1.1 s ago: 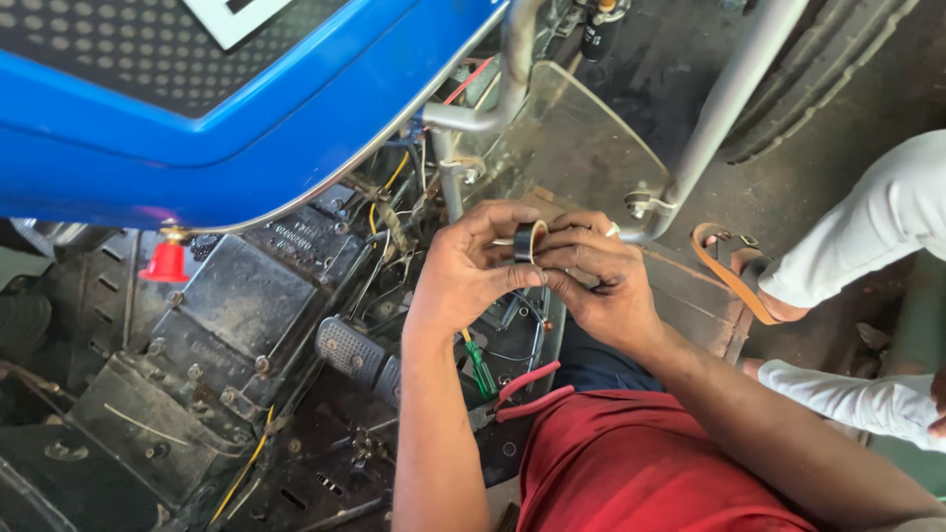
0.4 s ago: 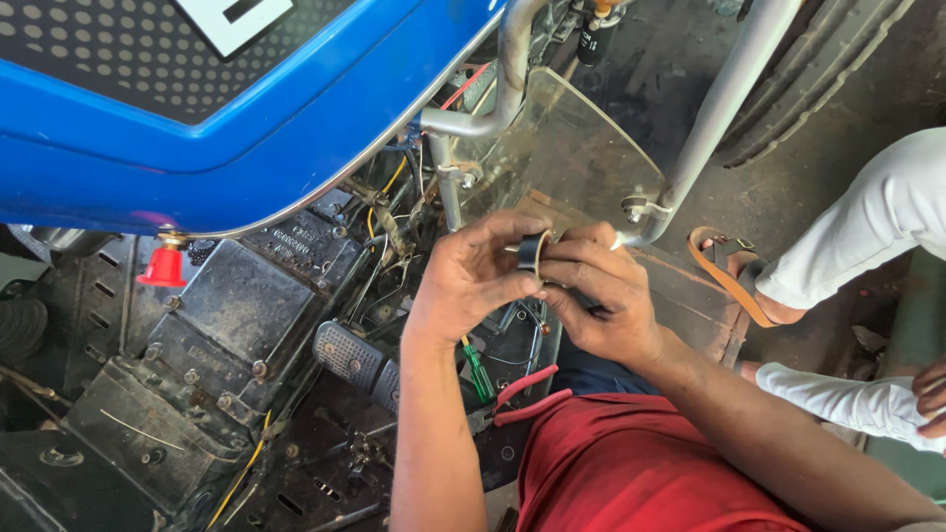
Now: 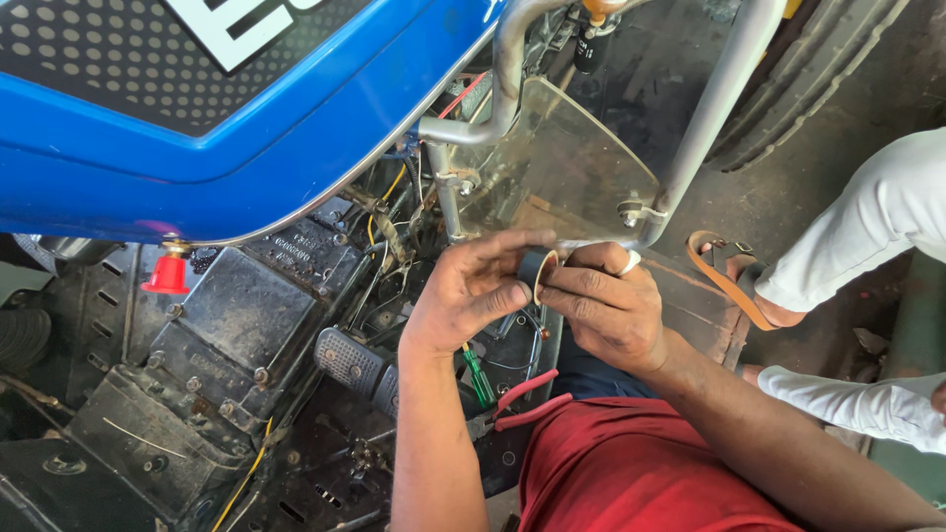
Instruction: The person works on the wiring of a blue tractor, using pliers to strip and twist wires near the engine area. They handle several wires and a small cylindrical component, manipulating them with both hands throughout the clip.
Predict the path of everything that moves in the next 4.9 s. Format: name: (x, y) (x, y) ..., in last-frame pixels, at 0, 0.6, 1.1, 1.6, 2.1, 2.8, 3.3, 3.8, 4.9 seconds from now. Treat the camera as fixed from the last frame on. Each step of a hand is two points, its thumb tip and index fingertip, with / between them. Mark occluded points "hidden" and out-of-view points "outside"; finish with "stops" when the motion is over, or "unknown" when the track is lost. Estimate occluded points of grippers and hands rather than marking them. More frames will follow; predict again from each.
black electrical tape roll: (538, 273) (537, 271) (547, 260) (545, 246) (533, 279) (553, 245) stops
left hand: (528, 297)/(543, 238) (521, 304)/(547, 245) (545, 276)/(563, 235) (564, 284)/(560, 214) (518, 227)/(548, 252) (573, 279)/(564, 212) (581, 285)/(565, 203) (583, 273)/(562, 205) (580, 271)/(565, 208)
right hand: (555, 299)/(539, 287) (551, 284)/(559, 273) (561, 273)/(569, 256) (568, 268)/(571, 247) (536, 305)/(558, 280) (573, 270)/(588, 249) (577, 260)/(588, 247) stops

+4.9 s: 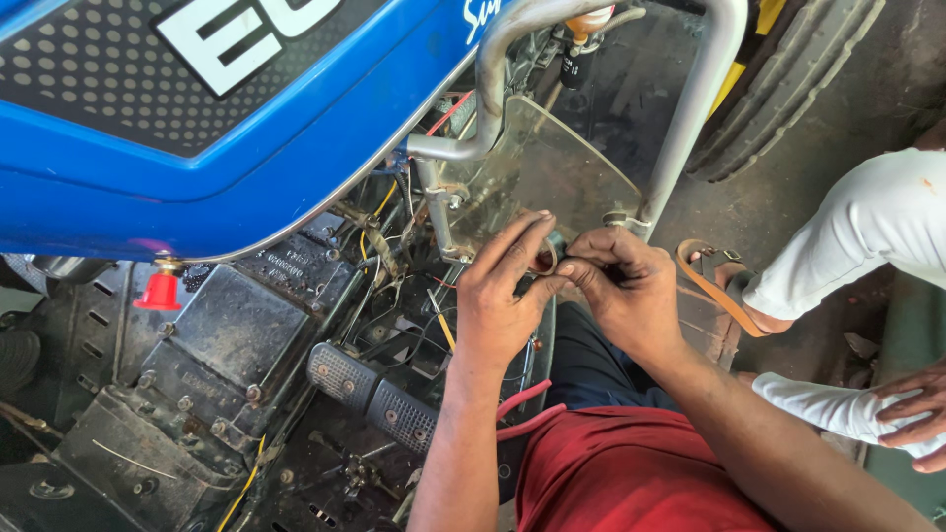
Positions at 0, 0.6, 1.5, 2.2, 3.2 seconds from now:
right hand: (565, 265)/(574, 256) (566, 266)/(571, 261) (586, 266)/(589, 254) (577, 261)/(612, 229) (591, 262)/(625, 231)

